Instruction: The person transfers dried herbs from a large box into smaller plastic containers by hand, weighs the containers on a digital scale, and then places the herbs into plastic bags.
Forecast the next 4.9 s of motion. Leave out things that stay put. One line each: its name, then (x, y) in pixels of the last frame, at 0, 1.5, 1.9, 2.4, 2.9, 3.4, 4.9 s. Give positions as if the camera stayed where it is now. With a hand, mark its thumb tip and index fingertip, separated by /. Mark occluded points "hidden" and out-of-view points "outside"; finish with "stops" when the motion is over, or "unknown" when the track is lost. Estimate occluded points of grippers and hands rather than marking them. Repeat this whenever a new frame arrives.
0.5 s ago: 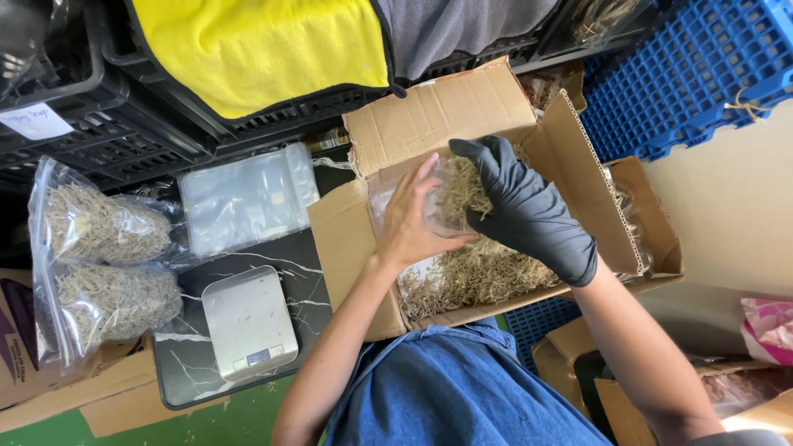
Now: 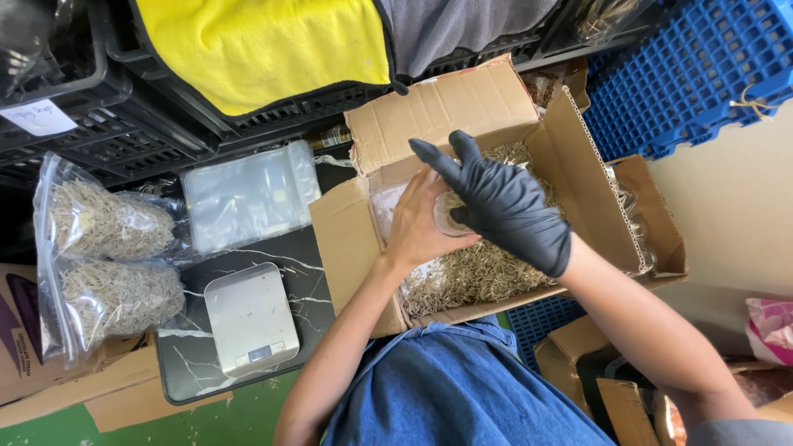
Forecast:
open clear plastic pouch: (449, 213) (444, 210) (446, 208) (438, 205) (437, 204) (440, 203) (411, 208)
handful of dried herbs: hidden (445, 200) (437, 214) (426, 210) (424, 211) (428, 209) (399, 218)
left hand: (484, 237)/(453, 180) (476, 241)/(437, 191) (474, 243)/(440, 192) (471, 239)/(429, 187) (469, 242)/(428, 190) (472, 239)/(436, 184) (445, 242)/(399, 190)
right hand: (458, 217)/(414, 143) (447, 215)/(455, 205) (474, 198)/(475, 186) (465, 187)/(460, 181) (459, 173)/(444, 175) (454, 237)/(466, 235) (455, 250)/(433, 215)

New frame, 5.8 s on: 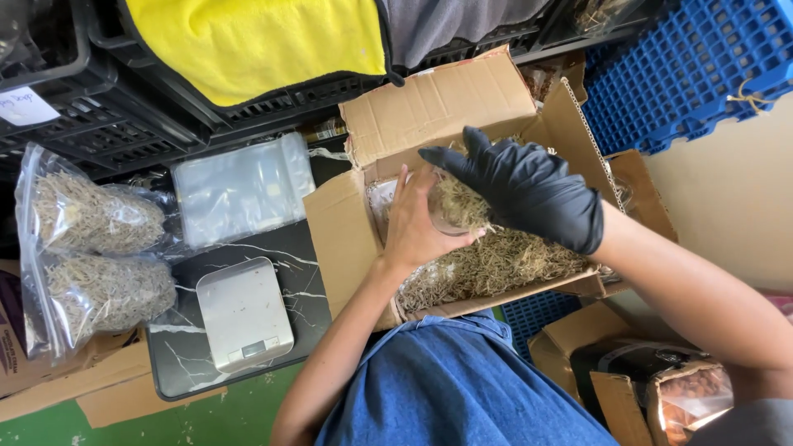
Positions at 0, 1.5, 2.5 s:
open clear plastic pouch: (454, 206) (420, 210) (421, 217)
handful of dried herbs: (461, 201) (419, 208) (420, 213)
left hand: (482, 233)/(443, 166) (452, 245)/(405, 196) (446, 252)/(408, 209)
right hand: (502, 196)/(429, 147) (372, 125)/(379, 118) (384, 168)/(392, 153)

